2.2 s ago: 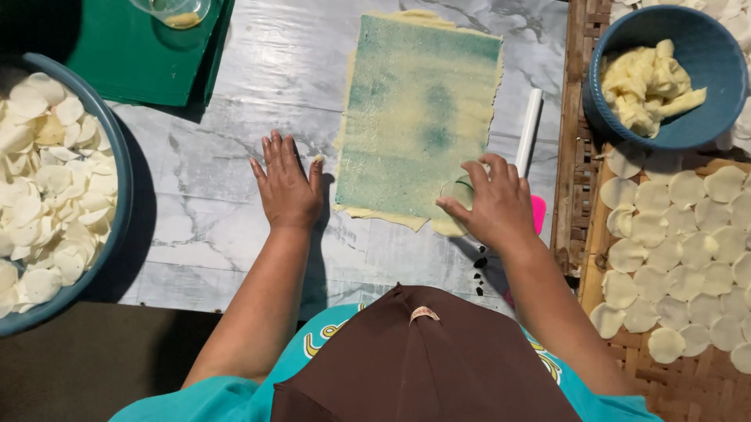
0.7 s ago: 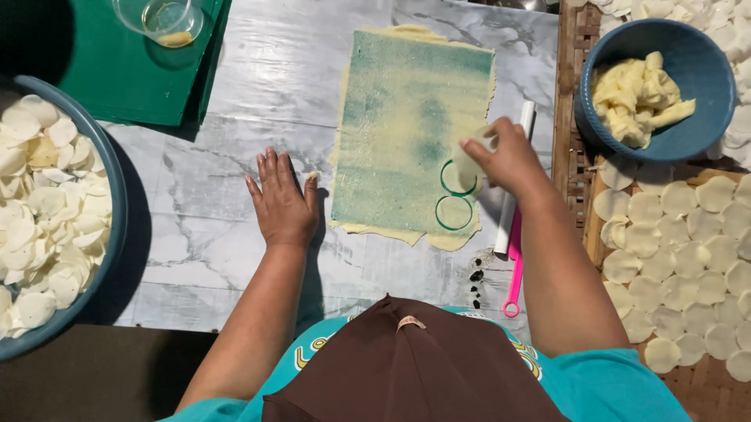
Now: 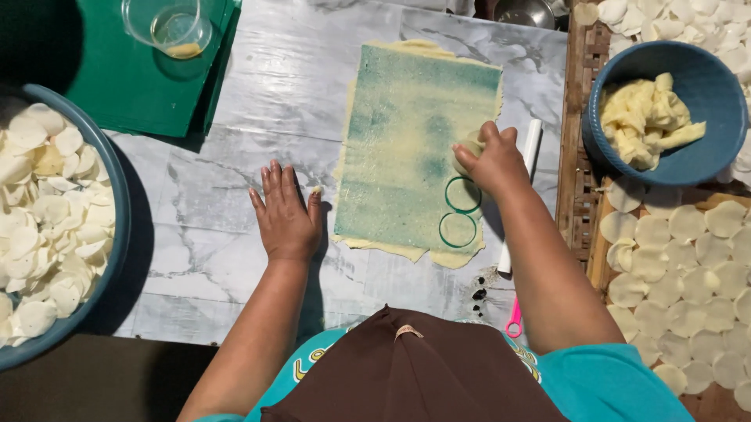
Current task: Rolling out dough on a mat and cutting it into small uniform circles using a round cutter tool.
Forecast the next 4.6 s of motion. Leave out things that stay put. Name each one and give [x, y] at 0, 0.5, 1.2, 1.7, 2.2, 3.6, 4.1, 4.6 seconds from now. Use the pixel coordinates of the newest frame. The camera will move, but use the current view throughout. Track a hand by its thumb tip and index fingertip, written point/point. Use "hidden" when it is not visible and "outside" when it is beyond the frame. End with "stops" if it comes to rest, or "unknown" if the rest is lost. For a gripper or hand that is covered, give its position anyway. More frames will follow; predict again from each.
translucent plastic cup cutter: [471, 154] [470, 153] [476, 120] [474, 117] [484, 78] [449, 62] [460, 98] [447, 98]
right hand: [455, 149]/[482, 142] [456, 146]/[480, 140] [461, 110]/[484, 103] [460, 106]/[483, 101] [469, 66]/[493, 67] [436, 56]/[456, 44] [450, 76]/[464, 71] [428, 91]/[451, 82]

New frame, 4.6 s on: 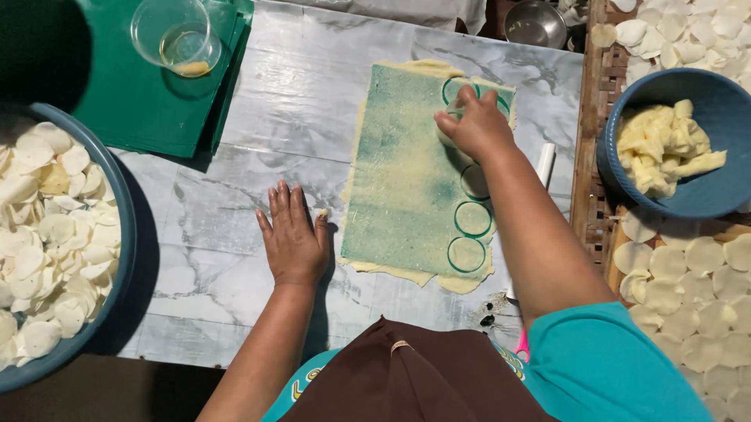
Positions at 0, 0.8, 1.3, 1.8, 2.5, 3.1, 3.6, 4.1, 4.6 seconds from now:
translucent plastic cup cutter: [455, 124] [460, 170] [449, 166] [453, 172] [441, 196] [445, 216] [431, 238] [430, 237] [405, 246]
right hand: [437, 117]/[460, 108] [446, 163]/[463, 146] [429, 165]/[452, 150] [438, 172]/[455, 153] [418, 201]/[441, 186] [429, 225]/[448, 202] [412, 240]/[432, 222] [413, 240]/[432, 223] [389, 259]/[401, 229]

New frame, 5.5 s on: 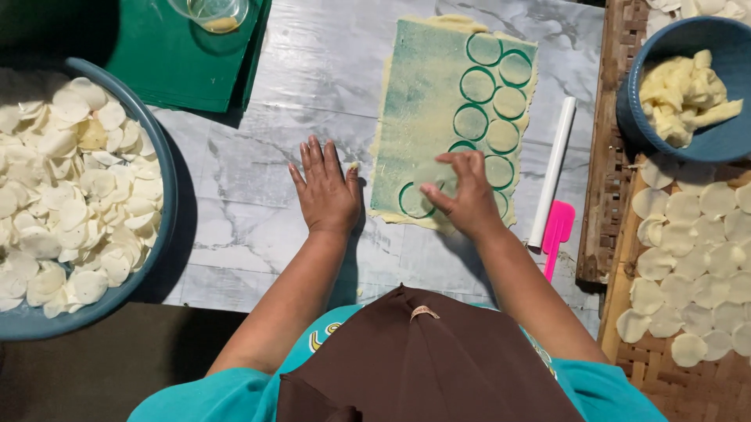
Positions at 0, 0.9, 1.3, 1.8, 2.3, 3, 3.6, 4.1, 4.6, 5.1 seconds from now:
translucent plastic cup cutter: [435, 181] [428, 167] [462, 141] [443, 136] [434, 136] [452, 91] [442, 97] [462, 57] [452, 62] [457, 43]
right hand: [423, 189]/[438, 161] [410, 168]/[430, 152] [436, 153]/[452, 119] [425, 146]/[440, 119] [420, 142]/[438, 124] [434, 96]/[449, 74] [426, 95]/[444, 80] [448, 50]/[465, 32] [437, 56]/[456, 42] [445, 28]/[461, 15]

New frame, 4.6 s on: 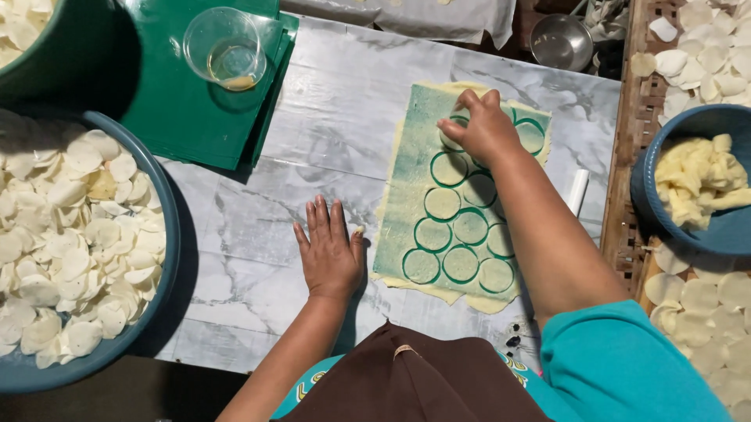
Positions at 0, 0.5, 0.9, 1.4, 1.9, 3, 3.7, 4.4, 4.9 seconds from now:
translucent plastic cup cutter: [456, 129] [461, 112] [435, 94] [435, 101] [421, 127] [408, 172] [414, 186] [394, 212] [393, 213]
right hand: [441, 124]/[460, 111] [450, 99]/[466, 86] [421, 98]/[436, 80] [422, 97]/[438, 80] [404, 132]/[418, 114] [393, 181]/[405, 160] [399, 189]/[411, 164] [379, 219]/[393, 200] [380, 219]/[393, 200]

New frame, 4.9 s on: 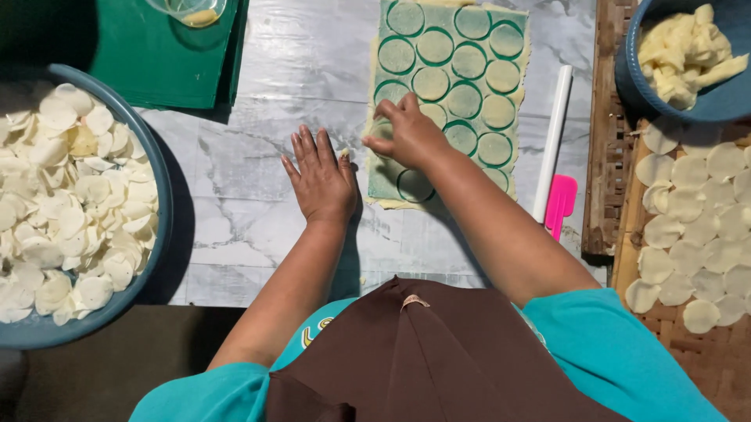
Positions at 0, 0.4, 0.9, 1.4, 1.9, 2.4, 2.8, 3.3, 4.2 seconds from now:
translucent plastic cup cutter: [381, 134] [386, 163] [377, 173] [478, 138] [539, 128] hidden hidden hidden [551, 119]
excess dough trimmings: hidden hidden hidden hidden hidden [531, 73] [522, 60] [520, 69] [520, 122]
right hand: [369, 141]/[380, 120] [373, 173]/[379, 146] [359, 183]/[371, 162] [475, 134]/[486, 116] [544, 116]/[568, 103] [539, 71]/[551, 55] [529, 49]/[534, 54] [522, 68]/[526, 67] [524, 133]/[523, 112]

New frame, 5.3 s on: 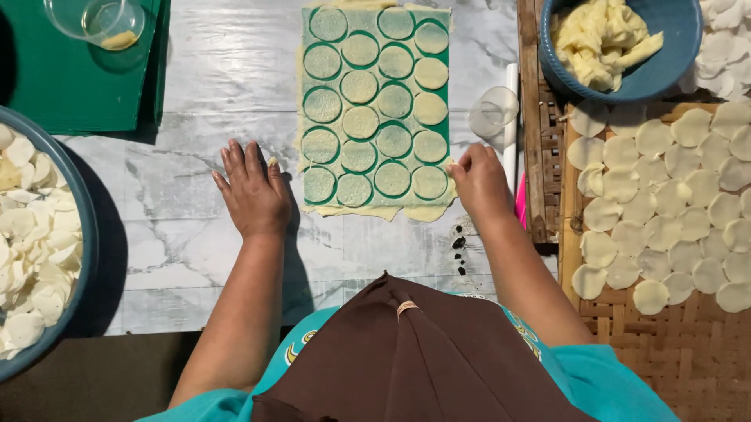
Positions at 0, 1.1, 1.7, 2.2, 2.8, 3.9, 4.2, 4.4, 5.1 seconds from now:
excess dough trimmings: [453, 168] [451, 206] [419, 209] [395, 208] [366, 210] [323, 209] [300, 165] [291, 153] [303, 92]
left hand: [278, 164]/[253, 143] [273, 161]/[252, 139] [257, 167]/[256, 142] [292, 234]/[299, 227] [290, 228]/[297, 222] [283, 214]/[288, 190] [264, 176]/[267, 156] [269, 171]/[271, 150] [269, 164]/[271, 139]
right hand: [448, 171]/[462, 168] [444, 207]/[456, 199] [411, 208]/[430, 201] [388, 207]/[392, 217] [355, 203]/[365, 217] [316, 213]/[322, 204] [302, 183]/[302, 159] [293, 156]/[295, 153] [299, 103]/[308, 89]

